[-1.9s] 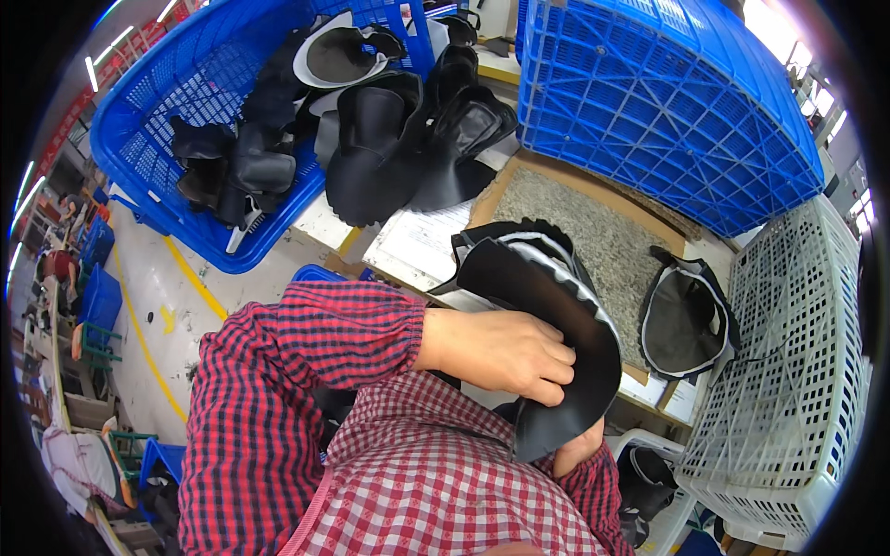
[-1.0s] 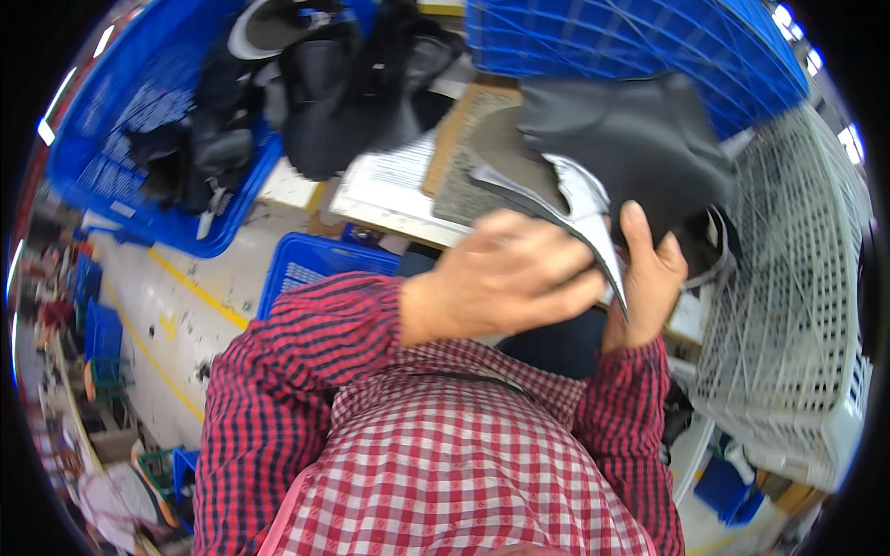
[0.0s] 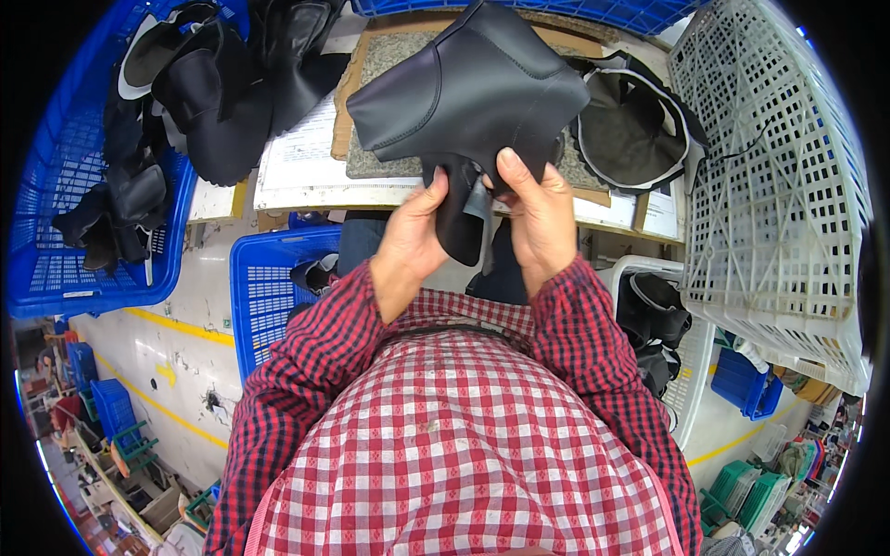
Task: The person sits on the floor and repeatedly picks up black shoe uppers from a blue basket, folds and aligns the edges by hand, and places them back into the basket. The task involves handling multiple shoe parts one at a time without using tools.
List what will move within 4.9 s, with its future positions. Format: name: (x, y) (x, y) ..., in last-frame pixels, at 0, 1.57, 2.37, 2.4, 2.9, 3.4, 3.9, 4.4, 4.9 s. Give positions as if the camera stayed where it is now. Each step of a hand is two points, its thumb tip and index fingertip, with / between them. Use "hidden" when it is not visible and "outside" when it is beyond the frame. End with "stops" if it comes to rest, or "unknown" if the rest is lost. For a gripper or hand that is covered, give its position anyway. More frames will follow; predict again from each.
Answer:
black leather shoe upper: (470, 111) (480, 311) (463, 300) (463, 300) (465, 300) (465, 299) (409, 316) (438, 326) (442, 325)
left hand: (438, 173)/(456, 157) (467, 296)/(474, 288) (437, 300)/(448, 287) (436, 300)/(448, 287) (437, 303)/(451, 289) (444, 301)/(452, 293) (402, 275)/(405, 269) (411, 277)/(419, 276) (417, 281)/(427, 281)
right hand: (505, 155)/(499, 146) (480, 319)/(487, 307) (460, 312)/(476, 304) (460, 311)/(476, 304) (459, 304)/(478, 301) (455, 307)/(469, 296) (413, 290)/(434, 278) (447, 322)/(447, 311) (445, 321)/(448, 310)

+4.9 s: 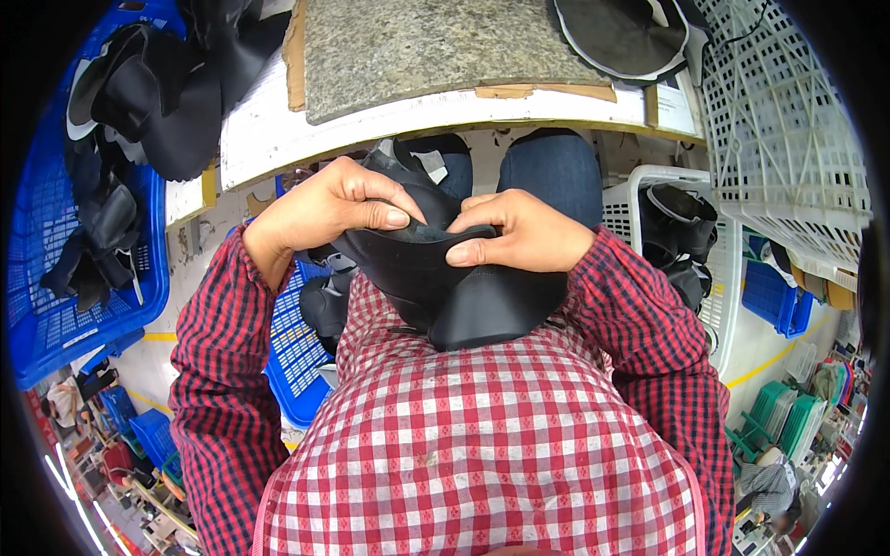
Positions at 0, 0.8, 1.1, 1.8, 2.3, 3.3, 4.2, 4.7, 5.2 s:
black leather shoe upper: (445, 271) (443, 270) (441, 263) (431, 268) (426, 264) (334, 234) outside outside hidden
left hand: (404, 224)/(417, 221) (391, 205)/(400, 212) (395, 248)/(384, 225) (386, 204)/(397, 204) (388, 208)/(406, 204) (294, 277)/(250, 236) outside unknown
right hand: (447, 265)/(451, 252) (440, 248)/(444, 243) (437, 255)/(442, 237) (417, 264)/(429, 222) (413, 248)/(430, 211) (359, 256)/(362, 211) unknown

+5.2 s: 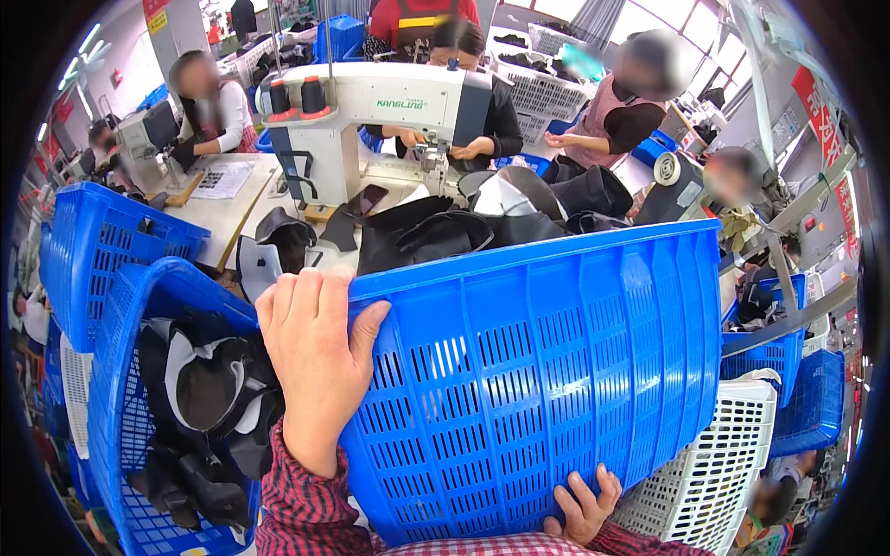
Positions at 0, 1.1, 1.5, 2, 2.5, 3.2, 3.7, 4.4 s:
blue plastic basket: (528, 382) (514, 381) (516, 378) (514, 377) (514, 378) (503, 378) (495, 377) (513, 380)

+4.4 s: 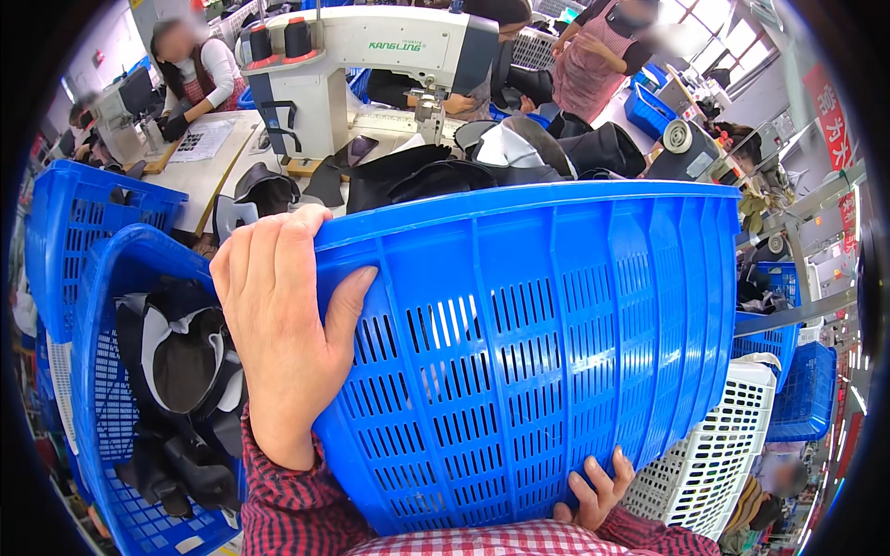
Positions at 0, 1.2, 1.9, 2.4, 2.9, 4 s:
right hand: (553, 510)/(567, 478) (586, 377)/(568, 351) (592, 160)/(605, 191) (605, 169)/(599, 187) (605, 167)/(596, 189) (595, 173)/(600, 184)

